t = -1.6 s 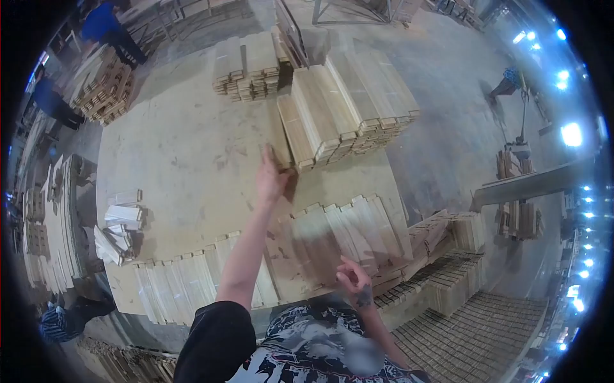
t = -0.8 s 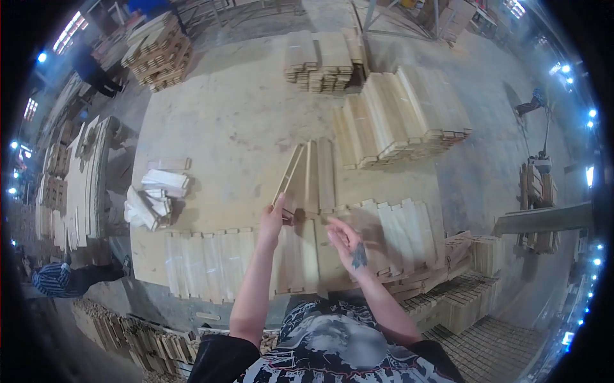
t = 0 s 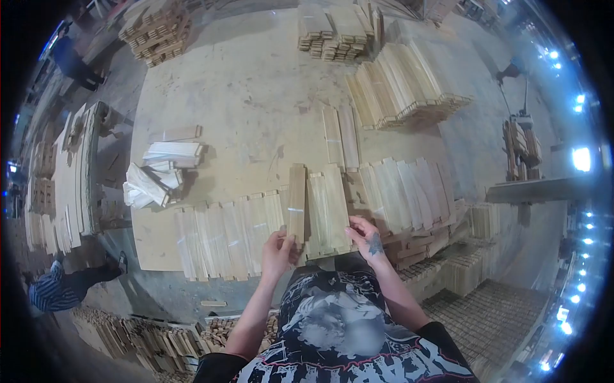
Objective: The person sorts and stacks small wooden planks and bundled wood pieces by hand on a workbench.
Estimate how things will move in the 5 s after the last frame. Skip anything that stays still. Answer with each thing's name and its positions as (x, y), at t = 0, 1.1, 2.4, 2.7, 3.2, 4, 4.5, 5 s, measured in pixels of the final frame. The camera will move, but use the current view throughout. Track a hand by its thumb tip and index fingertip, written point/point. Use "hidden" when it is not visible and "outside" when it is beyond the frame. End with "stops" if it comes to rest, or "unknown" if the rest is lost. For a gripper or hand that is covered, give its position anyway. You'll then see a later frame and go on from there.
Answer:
tan wooden plank with white mark: (297, 203) (261, 211) (247, 222) (279, 231) (289, 236) (332, 215) (351, 215) (356, 211)
left hand: (292, 237)/(293, 237) (247, 239)/(250, 231) (258, 252)/(241, 244) (293, 263)/(278, 258) (294, 257)/(288, 250) (332, 242)/(324, 227) (269, 278)/(276, 280) (278, 272)/(283, 277)
right hand: (346, 230)/(348, 219) (357, 230)/(366, 214) (358, 219)/(356, 200) (367, 219)/(366, 199) (374, 215)/(373, 195) (360, 233)/(361, 212) (359, 235)/(363, 219) (361, 243)/(370, 224)

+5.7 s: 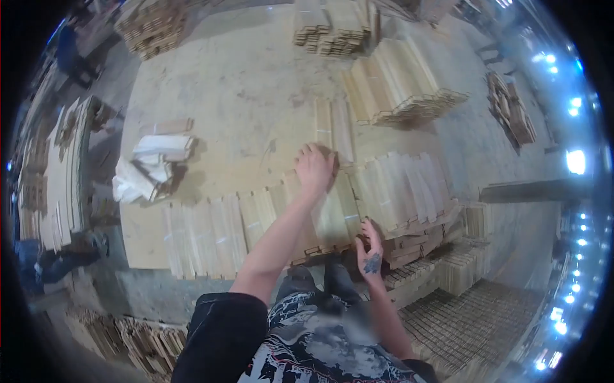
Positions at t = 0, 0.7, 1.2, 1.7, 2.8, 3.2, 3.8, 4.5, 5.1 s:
tan wooden plank with white mark: (347, 206) (347, 206) (347, 206) (347, 206) (360, 216) (357, 224) (342, 223) (322, 224) (311, 245)
pale yellow wooden plank: (323, 124) (226, 228) (240, 231) (245, 229) (252, 240) (259, 237) (267, 237) (269, 236) (291, 241)
bundle of yellowish wooden planks: (307, 215) (307, 215) (307, 215) (307, 215) (305, 220) (306, 223) (302, 221) (293, 222) (302, 239)
left hand: (327, 155)/(313, 150) (246, 259)/(229, 255) (261, 263)/(241, 259) (260, 256)/(243, 248) (265, 269)/(272, 271) (276, 267)/(283, 268) (291, 260)/(295, 260) (297, 260)/(299, 257) (300, 279)/(286, 275)
right hand: (357, 239)/(368, 221) (360, 242)/(366, 224) (359, 248)/(368, 229) (363, 247)/(369, 229) (368, 246)/(365, 245) (363, 250)/(362, 245) (336, 250)/(339, 243) (322, 256)/(329, 243) (314, 274)/(319, 267)

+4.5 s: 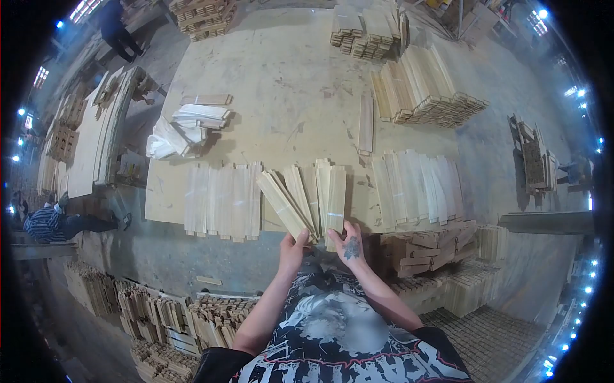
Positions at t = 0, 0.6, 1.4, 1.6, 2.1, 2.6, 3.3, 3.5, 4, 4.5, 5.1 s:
tan wooden plank with white mark: (336, 206) (321, 222) hidden hidden hidden hidden hidden hidden hidden hidden hidden
pale yellow wooden plank: (283, 206) (303, 215) hidden hidden hidden hidden hidden hidden hidden hidden hidden
bundle of yellowish wooden planks: (309, 201) (312, 217) (316, 210) (311, 217) (216, 261) (107, 255) (84, 185) (81, 169) (110, 112) (138, 59) outside
left hand: (305, 230)/(308, 231) (304, 251)/(292, 247) (321, 251)/(290, 222) (317, 260)/(284, 229) (221, 311)/(198, 270) (94, 288)/(104, 259) (69, 205)/(84, 192) (75, 193)/(79, 174) (96, 135)/(107, 109) (120, 77)/(140, 58) (181, 0)/outside
right hand: (330, 232)/(338, 223) (319, 248)/(324, 244) (332, 223)/(313, 240) (324, 228)/(304, 239) (207, 277)/(206, 259) (101, 285)/(91, 249) (71, 203)/(75, 181) (67, 181)/(75, 165) (95, 118)/(114, 106) (119, 66)/(147, 54) (130, 80)/(146, 84)

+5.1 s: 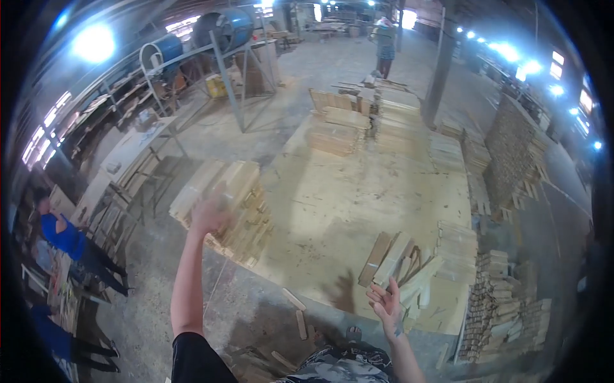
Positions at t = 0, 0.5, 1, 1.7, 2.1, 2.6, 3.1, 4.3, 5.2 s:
pinkish wooden plank: (414, 163) (414, 163) (414, 163) (414, 163) (414, 163) (414, 163) (409, 162) (457, 223) (457, 223)
left hand: (231, 217)/(221, 182) (228, 218)/(219, 185) (446, 267)/(443, 257) (481, 260)/(472, 272) (470, 232)/(464, 241) (460, 186)/(454, 189) (422, 168)/(412, 166) (463, 274)/(461, 283) (457, 249)/(453, 254)
right hand: (374, 305)/(392, 277) (420, 319)/(433, 296) (508, 327)/(507, 317) (535, 267)/(532, 266) (517, 208)/(513, 207) (503, 172)/(499, 172) (472, 149)/(467, 150) (465, 206)/(457, 209) (445, 181)/(438, 182)

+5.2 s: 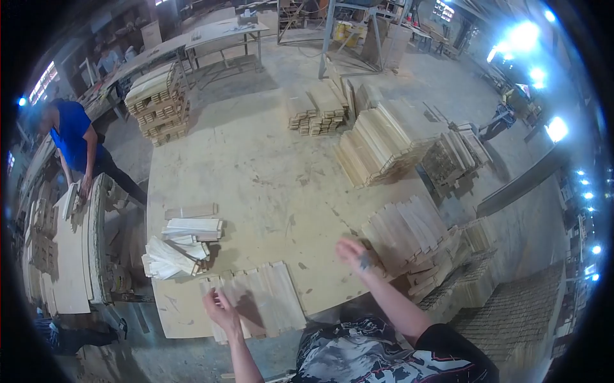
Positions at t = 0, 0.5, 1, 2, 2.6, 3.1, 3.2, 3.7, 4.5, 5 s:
bunch of light wooden planks: (363, 158) (363, 158) (353, 156) (348, 263) (364, 255) (365, 254) (365, 254) (363, 255) (365, 255) (388, 251)
tan wooden plank: hidden hidden hidden (316, 268) (304, 280) (304, 277) (306, 275) (302, 273) (304, 280) (304, 280)
left hand: (220, 292)/(215, 290) (338, 200)/(330, 200) (366, 166)/(352, 176) (330, 290)/(315, 295) (318, 306)/(299, 305) (318, 300)/(302, 297) (323, 299)/(307, 296) (317, 294)/(299, 288) (347, 281)/(329, 272) (348, 279)/(327, 267)
right hand: (339, 247)/(339, 241) (376, 186)/(377, 183) (370, 188)/(370, 183) (348, 276)/(348, 274) (364, 274)/(365, 271) (364, 274)/(366, 271) (364, 274)/(367, 271) (363, 274)/(362, 272) (364, 274)/(363, 273) (391, 270)/(387, 271)

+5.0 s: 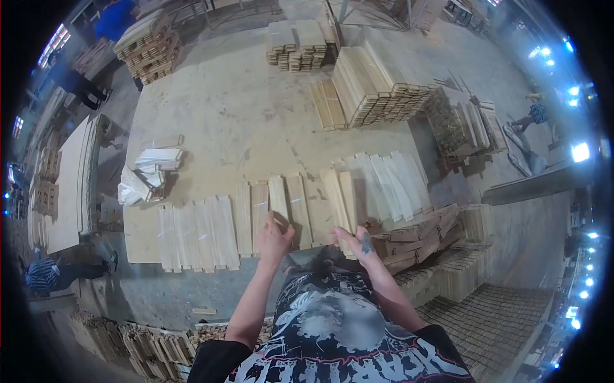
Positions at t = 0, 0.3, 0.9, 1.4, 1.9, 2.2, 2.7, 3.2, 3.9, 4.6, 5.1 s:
bunch of light wooden planks: (342, 206) (388, 206) (338, 206) (299, 215) (308, 208) (303, 203) hidden hidden hidden hidden hidden
pale yellow wooden plank: (278, 203) (299, 203) (284, 199) (269, 205) (246, 208) (241, 207) hidden hidden hidden hidden hidden
bunch of whitish wooden planks: (389, 189) (389, 189) (389, 189) (389, 189) (389, 189) (389, 189) (389, 189) (389, 189) (375, 204) (374, 213) (379, 215)
left hand: (291, 227)/(270, 210) (329, 223)/(309, 202) (296, 221)/(276, 208) (279, 228)/(265, 222) (247, 226)/(238, 217) (245, 223)/(233, 214) (317, 221)/(299, 215) (330, 214)/(313, 205) (347, 236)/(336, 227) (352, 237)/(357, 248) (370, 238)/(371, 244)
right hand: (338, 229)/(335, 230) (378, 226)/(371, 228) (343, 228)/(343, 232) (303, 220)/(295, 218) (307, 218)/(317, 202) (308, 216)/(314, 197) (356, 201)/(358, 188) (425, 193)/(428, 183) (426, 211)/(427, 202) (417, 231)/(416, 234) (413, 232)/(408, 231)

